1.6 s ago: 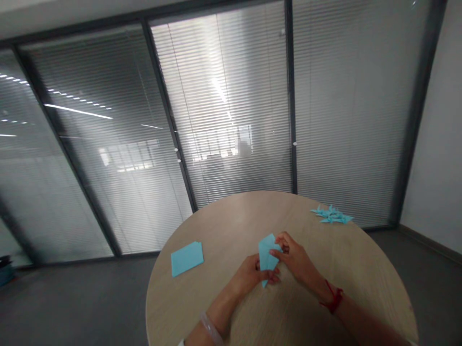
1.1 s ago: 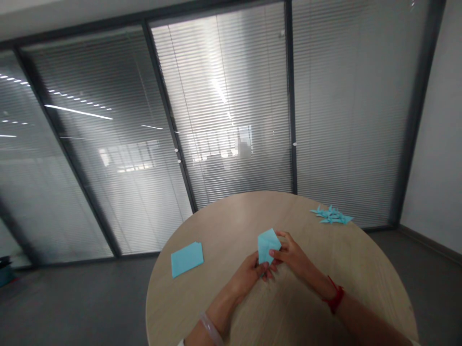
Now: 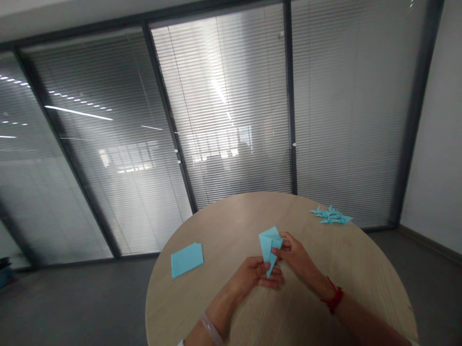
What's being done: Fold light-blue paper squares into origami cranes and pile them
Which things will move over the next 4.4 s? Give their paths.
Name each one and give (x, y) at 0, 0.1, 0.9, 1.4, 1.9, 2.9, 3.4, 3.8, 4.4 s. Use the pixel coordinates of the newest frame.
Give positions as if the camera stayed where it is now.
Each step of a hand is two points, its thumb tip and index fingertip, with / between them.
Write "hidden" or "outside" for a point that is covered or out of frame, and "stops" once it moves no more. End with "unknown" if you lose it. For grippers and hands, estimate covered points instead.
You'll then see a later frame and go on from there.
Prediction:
partly folded light-blue paper: (270, 245) (270, 244) (266, 241) (268, 239) (268, 238) (266, 236) stops

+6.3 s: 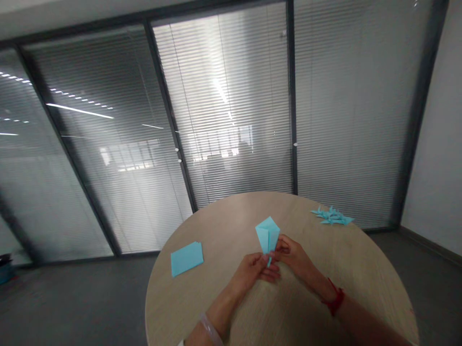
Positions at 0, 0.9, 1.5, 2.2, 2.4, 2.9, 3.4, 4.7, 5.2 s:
partly folded light-blue paper: (268, 235) (264, 235) (266, 236) (266, 236) (265, 237) (263, 241) (263, 245) stops
left hand: (271, 257)/(276, 264) (273, 260)/(276, 265) (277, 265)/(274, 272) stops
right hand: (269, 254)/(274, 250) (270, 253)/(269, 245) (269, 252)/(272, 246) (268, 254)/(270, 249) (269, 253)/(270, 248) (269, 252)/(270, 251) (270, 249)/(273, 256) (273, 246)/(274, 232) (274, 246)/(275, 244)

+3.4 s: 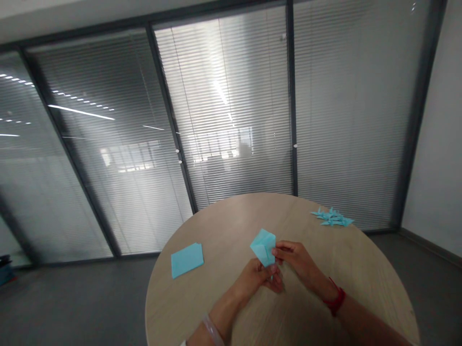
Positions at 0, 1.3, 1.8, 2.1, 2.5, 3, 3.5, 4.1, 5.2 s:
partly folded light-blue paper: (263, 246) (265, 246) (267, 247) (267, 247) (263, 250) (264, 249) (266, 245) (267, 238) (272, 238)
right hand: (271, 251)/(274, 257) (273, 248)/(275, 234) (275, 248)/(276, 246) (276, 245)/(277, 242) (274, 247)/(274, 251) (272, 249)/(275, 254) (272, 249)/(275, 255) (270, 251)/(273, 255) (277, 243)/(282, 253)

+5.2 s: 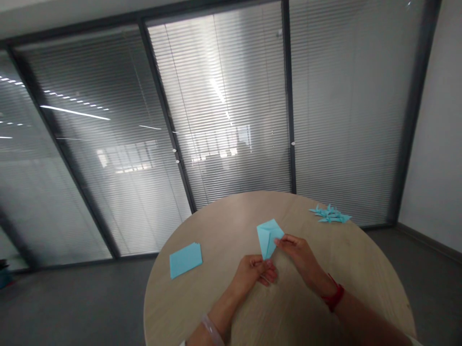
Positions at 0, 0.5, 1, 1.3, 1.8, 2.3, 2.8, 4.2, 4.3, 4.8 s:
partly folded light-blue paper: (269, 236) (272, 235) (272, 233) (272, 232) (263, 236) (267, 260) (273, 259) (260, 262) stops
left hand: (273, 260)/(275, 271) (270, 259)/(274, 268) (267, 255)/(273, 265) (259, 249)/(257, 241) (252, 243)/(252, 238) (255, 246)/(257, 251) (264, 254)/(261, 250) (253, 243)/(255, 250) (253, 243)/(254, 251) (258, 246)/(258, 246)
right hand: (274, 241)/(280, 250) (280, 236)/(284, 247) (283, 233)/(284, 244) (283, 232)/(279, 241) (272, 242)/(270, 249) (267, 251)/(264, 239) (273, 243)/(275, 248) (271, 250)/(264, 249) (270, 252)/(262, 247) (271, 247)/(266, 246)

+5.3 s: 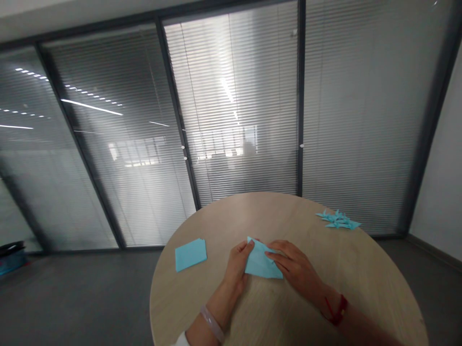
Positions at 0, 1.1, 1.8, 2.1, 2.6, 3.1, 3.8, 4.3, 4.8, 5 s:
partly folded light-blue paper: (263, 261) (265, 267) (265, 266) (265, 267) (265, 268) (264, 270) stops
left hand: (256, 241)/(260, 243) (267, 247)/(264, 250) (265, 245)/(260, 255) (264, 245)/(260, 256) (265, 245)/(264, 248) (262, 242)/(261, 253) (262, 243)/(258, 254) (259, 241)/(259, 252) (258, 240)/(253, 255) (259, 242)/(255, 252)
right hand: (274, 258)/(264, 255) (270, 257)/(274, 272) (271, 258)/(271, 274) (270, 258)/(272, 275) (269, 259)/(273, 274) (267, 263)/(272, 278) (266, 267)/(271, 282) (266, 269)/(276, 283) (266, 271)/(280, 284) (267, 267)/(280, 281)

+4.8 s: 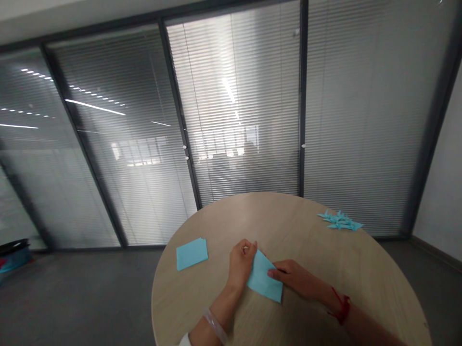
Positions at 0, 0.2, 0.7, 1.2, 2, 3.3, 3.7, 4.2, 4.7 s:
partly folded light-blue paper: (265, 276) (264, 273) (264, 264) (268, 271) (267, 267) (270, 281) (266, 273) (261, 267) (272, 257)
left hand: (259, 241)/(254, 255) (260, 242)/(257, 252) (266, 248)/(259, 255) (271, 253)/(262, 261) (270, 251)/(262, 256) (266, 245)/(268, 261) (260, 240)/(260, 257) (254, 237)/(257, 246) (258, 239)/(258, 247)
right hand: (267, 272)/(281, 285) (268, 268)/(281, 282) (271, 256)/(278, 273) (270, 257)/(276, 268) (271, 264)/(283, 273) (270, 264)/(286, 275) (269, 264)/(285, 274) (271, 261)/(282, 275) (280, 244)/(283, 254)

